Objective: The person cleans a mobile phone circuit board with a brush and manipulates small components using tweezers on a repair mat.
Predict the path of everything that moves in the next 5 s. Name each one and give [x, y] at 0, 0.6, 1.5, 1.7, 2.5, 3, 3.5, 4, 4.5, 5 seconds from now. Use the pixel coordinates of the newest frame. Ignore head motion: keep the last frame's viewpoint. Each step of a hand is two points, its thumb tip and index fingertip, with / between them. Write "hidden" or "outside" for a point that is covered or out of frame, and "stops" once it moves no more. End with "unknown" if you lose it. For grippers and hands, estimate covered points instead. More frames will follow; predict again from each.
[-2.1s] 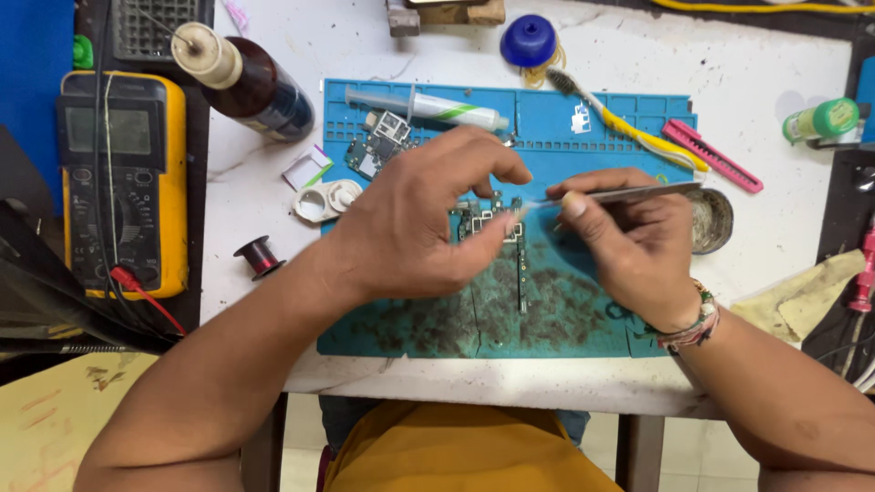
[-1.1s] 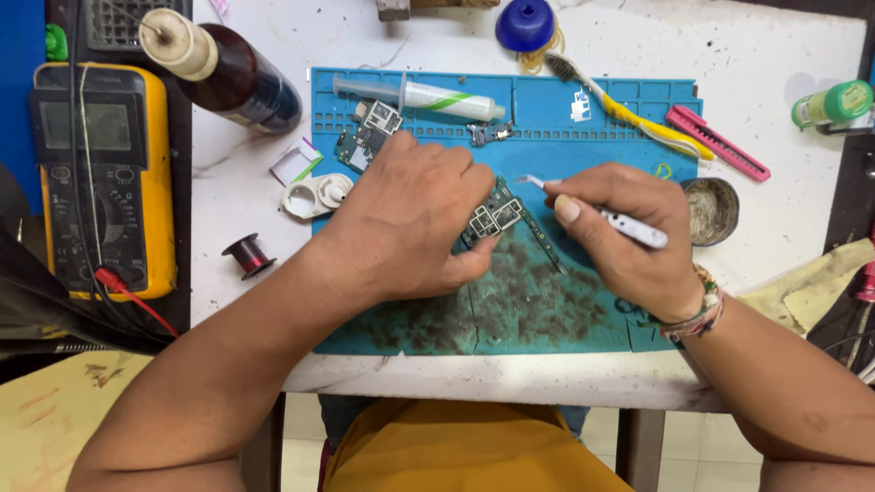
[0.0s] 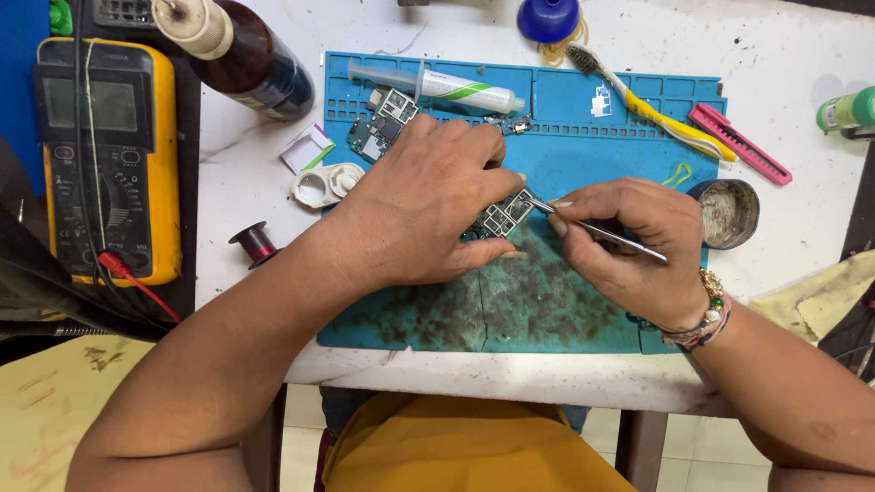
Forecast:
metal tweezers: [597, 232] [595, 235] [597, 236] [599, 235] [606, 228] [610, 218] [599, 232] [606, 235] [605, 229] [609, 227]

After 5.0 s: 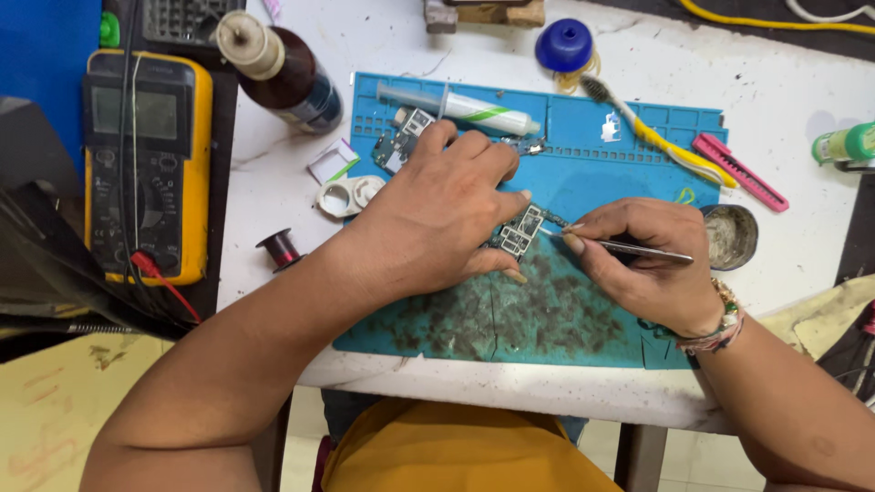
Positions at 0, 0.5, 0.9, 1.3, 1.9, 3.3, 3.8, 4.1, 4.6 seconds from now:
metal tweezers: [618, 247] [618, 247] [692, 200] [659, 122] [631, 118] stops
yellow and white toothbrush: [654, 138] [654, 138] [654, 138] [654, 138] [656, 153] [617, 216] [599, 223] [595, 222] [583, 226]
left hand: [511, 279]/[516, 207] [512, 281]/[521, 203] [511, 280]/[518, 203] [514, 283]/[521, 199] [509, 279]/[522, 197] [496, 272]/[516, 193] [489, 269]/[525, 196] [493, 268]/[527, 196] [499, 275]/[532, 197]
right hand: [576, 241]/[580, 234] [575, 244]/[581, 237] [638, 181]/[645, 169] [637, 173]/[668, 120] [669, 157]/[672, 144] [623, 214]/[619, 206] [584, 233]/[591, 221] [584, 227]/[589, 215] [579, 243]/[577, 231]

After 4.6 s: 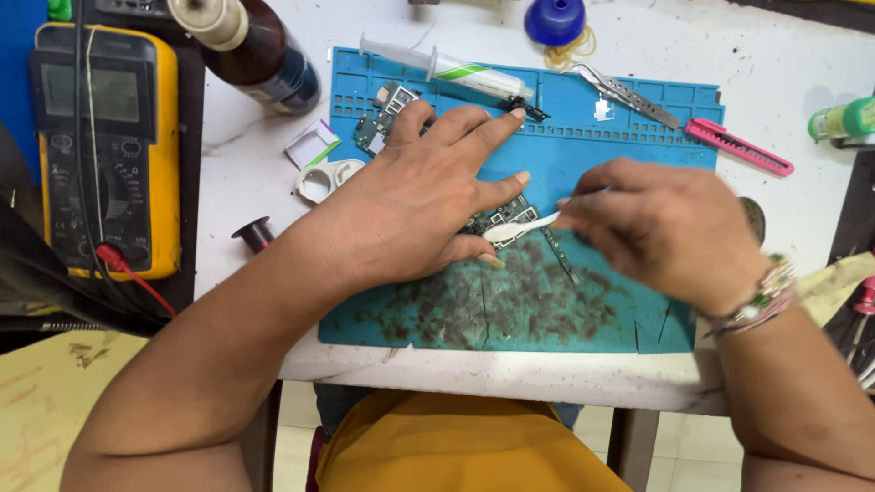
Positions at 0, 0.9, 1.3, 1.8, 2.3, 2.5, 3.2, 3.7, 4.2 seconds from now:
yellow and white toothbrush: [577, 209] [571, 208] [582, 202] [603, 190] [592, 190] [580, 198] [596, 196] [606, 193] [619, 190]
left hand: [489, 263]/[523, 180] [491, 263]/[521, 175] [493, 268]/[524, 180] [492, 270]/[524, 181] [489, 270]/[523, 181] [490, 269]/[525, 179] [502, 243]/[524, 184] [570, 142]/[552, 127] [560, 160]/[551, 142]
right hand: [572, 227]/[570, 215] [540, 232]/[558, 206] [539, 228]/[569, 198] [562, 215]/[603, 180] [549, 222]/[596, 191] [545, 220]/[589, 193] [552, 229]/[593, 189] [555, 224]/[599, 189] [560, 223]/[609, 185]

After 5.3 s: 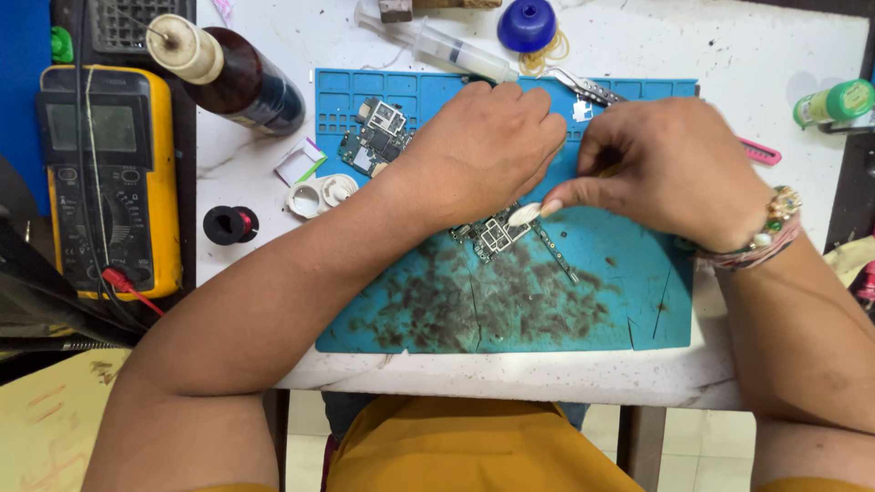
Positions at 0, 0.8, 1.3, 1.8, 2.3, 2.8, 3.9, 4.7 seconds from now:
yellow and white toothbrush: [593, 178] [567, 187] [579, 188] [579, 188] [574, 190] [572, 186] [584, 184] [596, 188]
flat yellow box: hidden hidden hidden hidden [252, 189] [304, 347] stops
left hand: [545, 161]/[535, 145] [476, 51]/[476, 36] [371, 119]/[359, 97] [343, 168]/[321, 131] [353, 248]/[319, 199] [441, 322]/[422, 246] [589, 326]/[582, 304] [489, 261]/[528, 187]
right hand: [549, 215]/[592, 179] [531, 223]/[572, 184] [537, 224]/[575, 182] [537, 222]/[574, 181] [535, 225]/[574, 182] [538, 220]/[576, 178] [548, 215]/[583, 178] [559, 222]/[594, 185]

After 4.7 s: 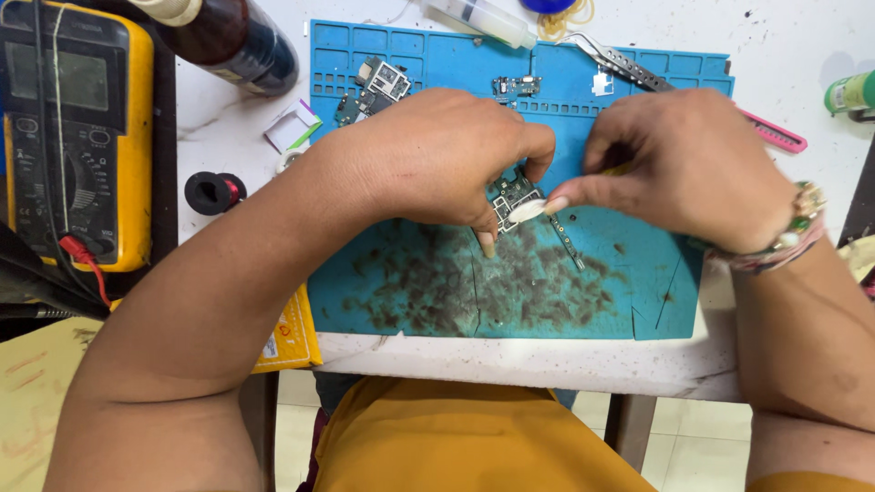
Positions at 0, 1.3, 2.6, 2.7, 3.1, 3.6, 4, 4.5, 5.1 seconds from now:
yellow and white toothbrush: [602, 175] [625, 169] [609, 171] [608, 171] [592, 179] [587, 181] [595, 177] stops
right hand: [561, 210]/[600, 172] [568, 213]/[615, 173] [563, 206]/[611, 168] [562, 206]/[612, 168] [554, 210]/[606, 172] [552, 215]/[605, 174] stops

